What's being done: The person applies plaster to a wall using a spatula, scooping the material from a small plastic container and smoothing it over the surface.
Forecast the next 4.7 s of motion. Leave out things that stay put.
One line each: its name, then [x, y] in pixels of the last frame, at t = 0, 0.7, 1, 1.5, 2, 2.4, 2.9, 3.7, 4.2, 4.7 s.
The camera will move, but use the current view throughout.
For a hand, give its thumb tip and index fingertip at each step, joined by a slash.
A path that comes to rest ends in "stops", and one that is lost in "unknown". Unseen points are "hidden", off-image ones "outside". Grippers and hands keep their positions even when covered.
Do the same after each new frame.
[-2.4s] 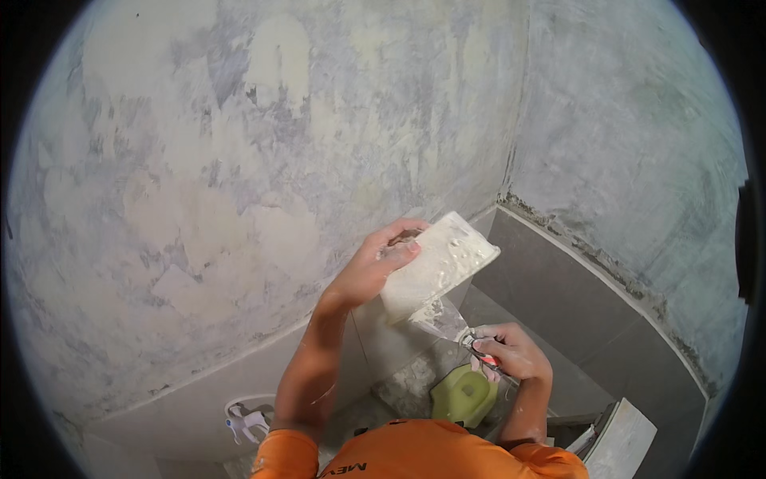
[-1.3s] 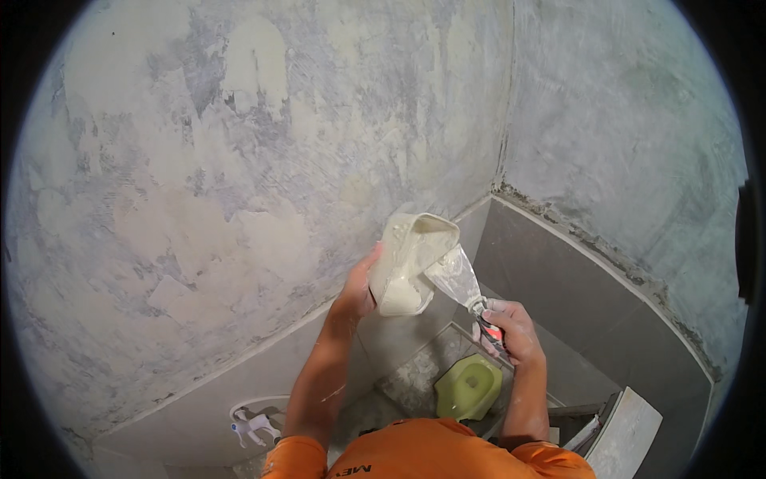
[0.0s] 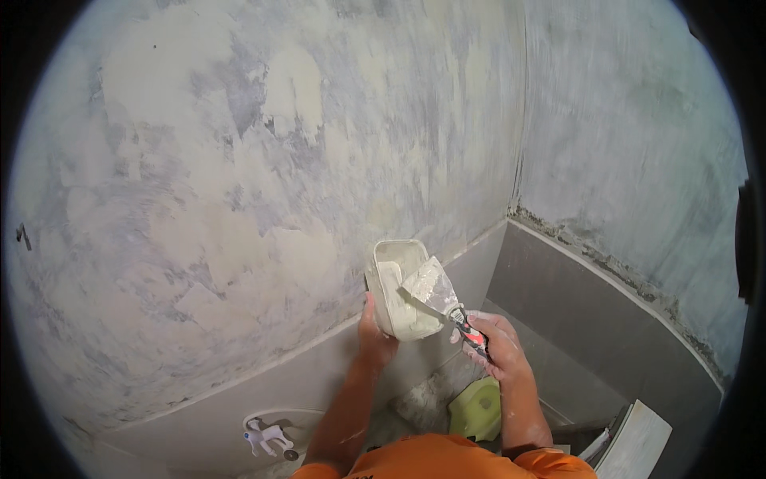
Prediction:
plastic plaster container: [402, 289] [284, 128] [185, 119] [175, 136] [187, 110] [173, 137] [182, 130] [172, 127] [164, 138] [162, 156]
metal putty spatula: [448, 309] [386, 7] outside [323, 64] outside [330, 102] [342, 56] outside [342, 120] [295, 98]
left hand: [367, 294]/[394, 282] [215, 156]/[293, 129] [117, 166]/[192, 120] [112, 185]/[173, 141] [118, 154]/[184, 120] [112, 176]/[168, 138] [121, 170]/[175, 135] [114, 166]/[174, 132] [106, 178]/[156, 144] [102, 194]/[143, 156]
right hand: [471, 319]/[456, 320] [401, 38]/[401, 9] [297, 12]/outside [316, 108]/[333, 77] outside [342, 144]/[350, 109] [338, 85]/[351, 62] outside [365, 144]/[367, 117] [317, 146]/[311, 102]

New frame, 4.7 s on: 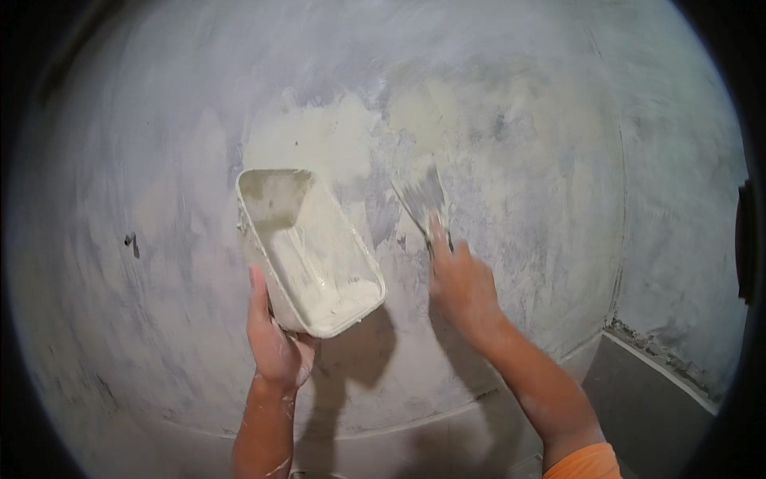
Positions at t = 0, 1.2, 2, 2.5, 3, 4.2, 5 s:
plastic plaster container: [309, 251] [316, 201] [307, 186] [304, 199] [310, 197] [285, 231] [291, 248]
metal putty spatula: [430, 216] [464, 94] [495, 161] [488, 258] [424, 95] [485, 316] [495, 330]
left hand: [249, 269]/[289, 244] [264, 215]/[312, 197] [255, 197]/[308, 187] [251, 215]/[294, 199] [263, 212]/[307, 196] [229, 249]/[276, 227] [243, 264]/[282, 244]
right hand: [445, 264]/[443, 221] [486, 122]/[476, 99] [515, 196]/[505, 184] [492, 294]/[491, 260] [451, 131]/[442, 110] [489, 341]/[488, 316] [512, 361]/[506, 336]

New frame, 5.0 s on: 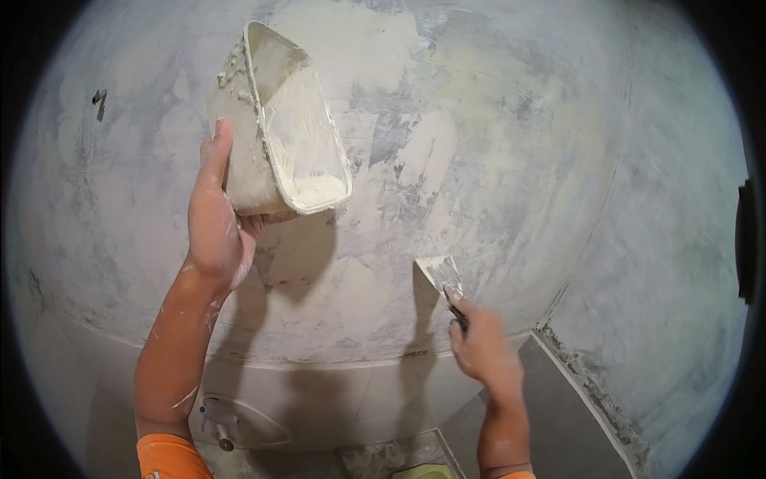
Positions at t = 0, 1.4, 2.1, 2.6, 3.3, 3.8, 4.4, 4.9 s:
plastic plaster container: [278, 126] [313, 154] [297, 114] [295, 104] [311, 121] [316, 148] [286, 350] [289, 361]
metal putty spatula: [448, 289] [514, 141] [435, 80] [475, 78] [477, 123] [508, 97] [392, 357] [340, 392]
left hand: [218, 124]/[264, 123] [249, 152]/[275, 135] [237, 116]/[266, 107] [230, 104]/[267, 99] [235, 123]/[274, 121] [245, 142]/[292, 143] [245, 368]/[268, 348] [252, 380]/[272, 356]
right hand: [458, 325]/[456, 298] [513, 179]/[513, 162] [458, 117]/[453, 115] [497, 109]/[485, 98] [476, 163]/[482, 139] [514, 124]/[512, 124] [401, 379]/[388, 355] [356, 401]/[350, 409]

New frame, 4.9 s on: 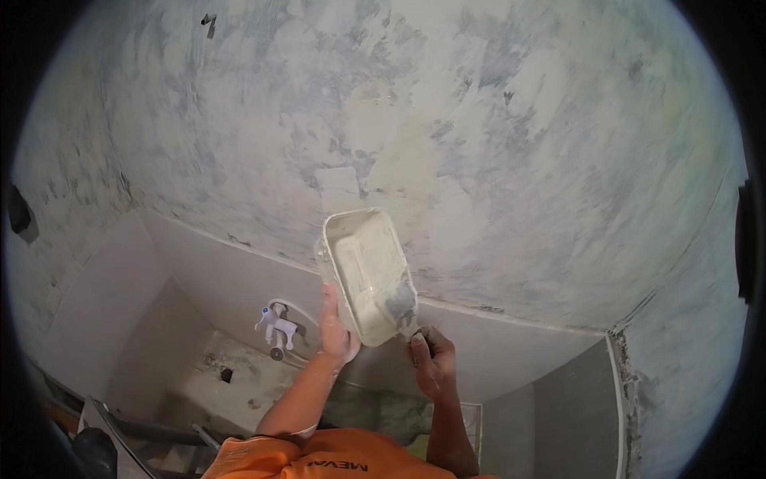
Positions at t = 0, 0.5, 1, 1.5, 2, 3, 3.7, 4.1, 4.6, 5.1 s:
plastic plaster container: [369, 275] [328, 228] [383, 248] [399, 250] [441, 325] [455, 338] [468, 79] outside outside outside
metal putty spatula: [407, 321] [429, 328] [412, 322] [465, 364] [468, 389] [476, 393] [606, 81] outside [542, 1] outside
left hand: [325, 283]/[353, 268] [281, 252]/[316, 226] [337, 269]/[365, 251] [354, 260]/[374, 235] [415, 316]/[430, 295] [437, 329]/[446, 318] [405, 63]/[445, 70] outside outside outside
right hand: [418, 334]/[409, 342] [417, 351]/[417, 348] [398, 336]/[410, 326] [456, 397]/[474, 381] [492, 406]/[501, 404] [516, 401]/[507, 401] [633, 180]/[610, 136] [558, 17]/[551, 17] [529, 30]/[555, 16] outside/[565, 6]

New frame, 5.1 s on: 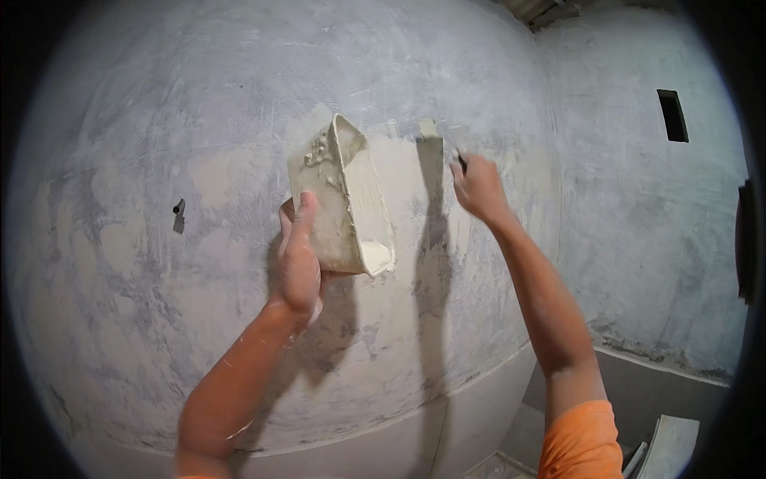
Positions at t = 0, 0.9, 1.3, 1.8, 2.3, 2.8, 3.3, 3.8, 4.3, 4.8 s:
plastic plaster container: [341, 199] [340, 202] [342, 187] [347, 182] [330, 182] [332, 182] [325, 169] [319, 158] [340, 167] [336, 173]
metal putty spatula: [456, 152] [432, 198] [441, 143] [461, 236] [412, 188] [423, 142] [442, 166] [411, 210] [417, 176] [438, 187]
left hand: [305, 197]/[319, 195] [305, 196]/[315, 194] [312, 179]/[330, 184] [313, 174]/[332, 177] [297, 181]/[317, 180] [295, 178]/[311, 174] [289, 165]/[303, 163] [293, 152]/[303, 152] [314, 156]/[311, 155] [309, 160]/[316, 159]
right hand: [453, 166]/[460, 172] [447, 224]/[446, 217] [457, 169]/[460, 168] [480, 245]/[475, 241] [408, 208]/[418, 220] [426, 157]/[438, 171] [448, 186]/[457, 194] [428, 225]/[429, 228] [441, 188]/[440, 194] [461, 203]/[460, 201]

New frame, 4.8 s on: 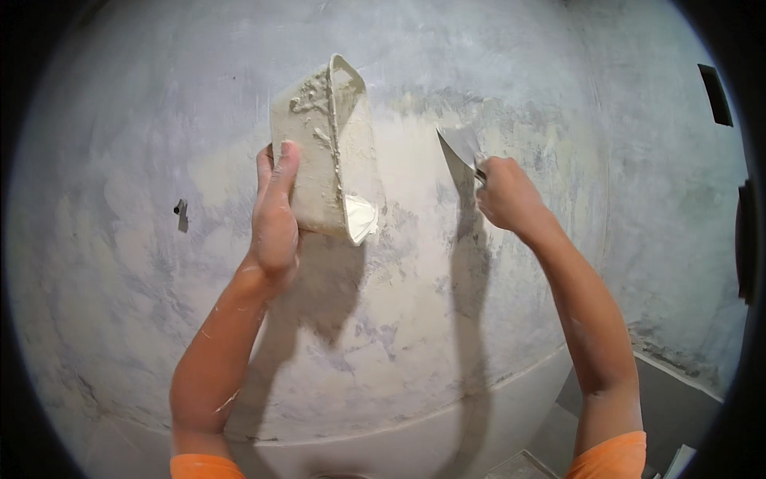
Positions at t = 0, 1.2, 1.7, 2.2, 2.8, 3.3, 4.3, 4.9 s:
plastic plaster container: [326, 151] [323, 175] [334, 189] [300, 201] [305, 212] [324, 200] [408, 403] [426, 425]
metal putty spatula: [470, 159] [474, 229] [496, 198] [466, 146] [475, 110] [508, 222] [462, 425] [478, 434]
left hand: [284, 141]/[306, 138] [276, 180]/[308, 169] [281, 190]/[312, 184] [248, 202]/[276, 192] [250, 212]/[286, 202] [267, 207]/[306, 193] [381, 415]/[382, 398] [390, 421]/[414, 420]
right hand: [498, 178]/[498, 176] [471, 255]/[485, 239] [500, 231]/[514, 237] [484, 172]/[493, 172] [502, 141]/[498, 135] [525, 254]/[518, 244] [471, 430]/[452, 437] [475, 437]/[479, 429]

